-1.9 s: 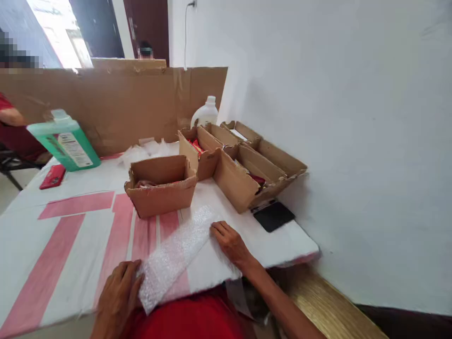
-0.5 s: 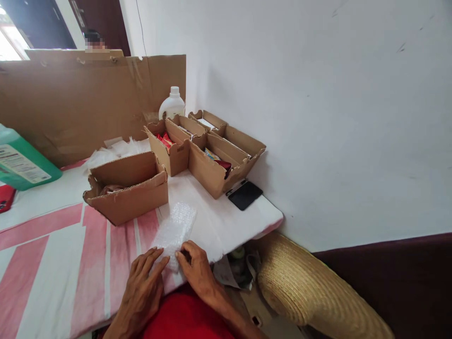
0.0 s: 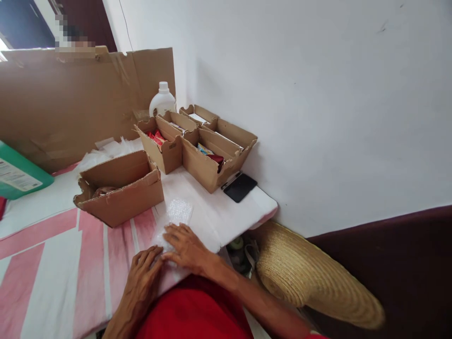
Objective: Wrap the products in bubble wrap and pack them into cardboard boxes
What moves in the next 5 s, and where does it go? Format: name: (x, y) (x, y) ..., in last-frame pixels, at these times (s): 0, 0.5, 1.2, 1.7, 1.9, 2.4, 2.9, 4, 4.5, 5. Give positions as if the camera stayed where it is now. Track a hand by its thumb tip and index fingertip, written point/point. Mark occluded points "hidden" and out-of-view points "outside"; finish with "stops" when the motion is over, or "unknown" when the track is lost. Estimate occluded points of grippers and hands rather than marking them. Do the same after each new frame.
bubble wrap sheet: (174, 226) (169, 240) (173, 230) (176, 247) (176, 235) (165, 202) (117, 186) (133, 181) stops
cardboard box with red and brown packets: (120, 189) (120, 189) (120, 189) (120, 189) (120, 189) (120, 189) (124, 192) (133, 193) (129, 204) outside
left hand: (154, 268)/(166, 258) (158, 272)/(169, 263) (174, 261)/(183, 243) (177, 263)/(181, 244) (169, 255)/(180, 238) (137, 230)/(124, 206) (110, 229)/(110, 215) (107, 213)/(100, 205) (106, 235)/(98, 227) outside
right hand: (161, 256)/(160, 239) (185, 266)/(174, 252) (185, 237)/(185, 229) (168, 247)/(166, 226) (178, 234)/(175, 221) (174, 203)/(171, 201) (119, 186)/(127, 187) (150, 199)/(151, 180) (146, 205)/(148, 197) (39, 223)/(24, 208)

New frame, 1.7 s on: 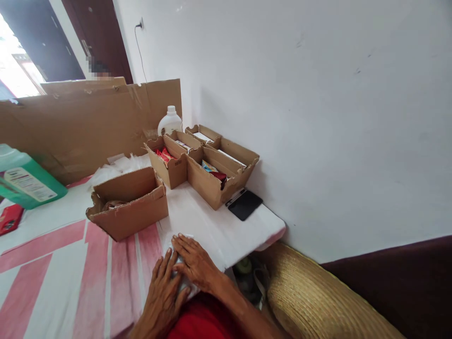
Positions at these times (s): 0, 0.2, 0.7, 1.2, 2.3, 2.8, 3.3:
bubble wrap sheet: (179, 266) (180, 252) (170, 218) (125, 200) (141, 195) stops
cardboard box with red and brown packets: (129, 204) (129, 204) (129, 204) (130, 206) (139, 207) (135, 218) (11, 261)
left hand: (180, 284)/(185, 263) (172, 274)/(184, 256) (143, 244)/(133, 220) (117, 242)/(118, 228) (115, 226)/(109, 218) (112, 249)/(105, 240) (12, 284)/outside
right hand: (172, 266)/(170, 243) (181, 251)/(179, 238) (178, 218)/(175, 217) (128, 200)/(134, 201) (156, 214)/(158, 195) (151, 219)/(153, 211) (53, 233)/(43, 218)

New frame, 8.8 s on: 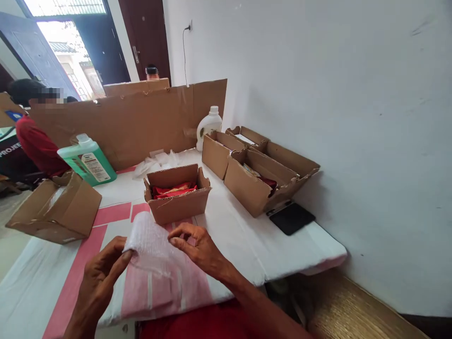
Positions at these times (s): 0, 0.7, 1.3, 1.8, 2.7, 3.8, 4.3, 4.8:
bubble wrap sheet: (150, 247) (155, 270) (175, 274) (179, 275) (191, 259) (187, 265) (185, 277) (183, 268)
left hand: (134, 253)/(136, 254) (150, 258)/(147, 267) (136, 257)/(138, 252) (141, 255)/(141, 252) (160, 264)/(152, 241) (156, 306)/(155, 266) (124, 308)/(142, 286) (138, 291)/(134, 290)
right hand: (167, 244)/(165, 242) (167, 253)/(162, 250) (196, 244)/(201, 255) (217, 241)/(213, 245) (149, 272)/(154, 239) (237, 295)/(223, 247) (246, 276)/(232, 260) (239, 258)/(243, 266)

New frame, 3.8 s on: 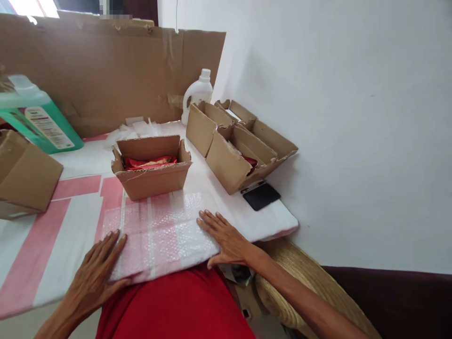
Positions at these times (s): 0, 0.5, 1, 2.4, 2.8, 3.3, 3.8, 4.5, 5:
bubble wrap sheet: (159, 237) (156, 248) (155, 240) (152, 232) (150, 232) (158, 233) (178, 230) (180, 233) (185, 221)
left hand: (125, 274)/(124, 240) (90, 280)/(110, 259) (103, 265)/(100, 263) (152, 265)/(158, 246) (155, 260)/(159, 238) (163, 260)/(165, 238) (163, 275)/(171, 259) (140, 276)/(155, 265) (169, 244)/(164, 213)
right hand: (204, 259)/(197, 220) (214, 244)/(203, 231) (211, 229)/(213, 236) (152, 259)/(153, 232) (195, 236)/(203, 210) (199, 225)/(197, 227) (212, 216)/(205, 213) (163, 268)/(166, 263) (185, 246)/(179, 248)

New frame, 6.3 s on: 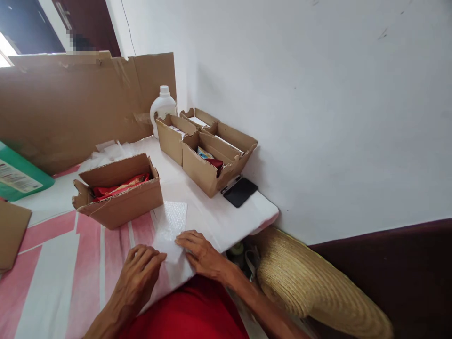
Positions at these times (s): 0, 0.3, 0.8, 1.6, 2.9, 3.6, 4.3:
cardboard box with red snack packets: (119, 192) (119, 192) (119, 192) (119, 192) (119, 192) (119, 192) (126, 197)
bubble wrap sheet: (170, 234) (179, 233) (186, 242) (184, 228) (116, 194) (118, 191) (120, 190)
left hand: (156, 261)/(168, 256) (172, 224)/(178, 219) (184, 255)/(189, 236) (185, 260)/(190, 239) (117, 212)/(114, 200) (120, 202)/(116, 195) unknown
right hand: (186, 252)/(174, 245) (189, 247)/(185, 243) (196, 235)/(196, 224) (182, 216)/(187, 212) unknown

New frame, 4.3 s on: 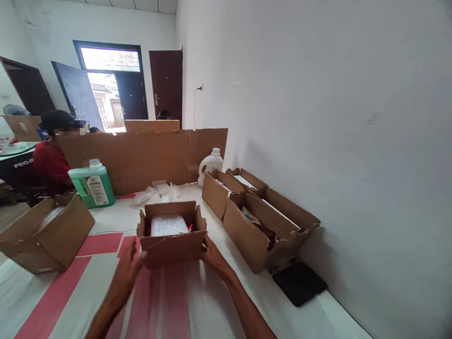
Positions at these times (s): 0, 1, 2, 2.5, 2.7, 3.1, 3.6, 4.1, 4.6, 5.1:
cardboard box with red snack packets: (172, 235) (93, 289) hidden hidden hidden (46, 280) stops
cardboard box with white and purple packs: (221, 192) (221, 192) (221, 192) (218, 193) (219, 192) (211, 198) (195, 214) (180, 214) (172, 231) (172, 230)
right hand: (190, 251)/(193, 229) (116, 288)/(120, 269) (145, 269)/(142, 272) (215, 197)/(216, 187) (212, 191)/(216, 186) (208, 200)/(210, 195) (209, 220)/(209, 220) (194, 213)/(187, 216) (190, 233)/(182, 221) (192, 230)/(183, 229)

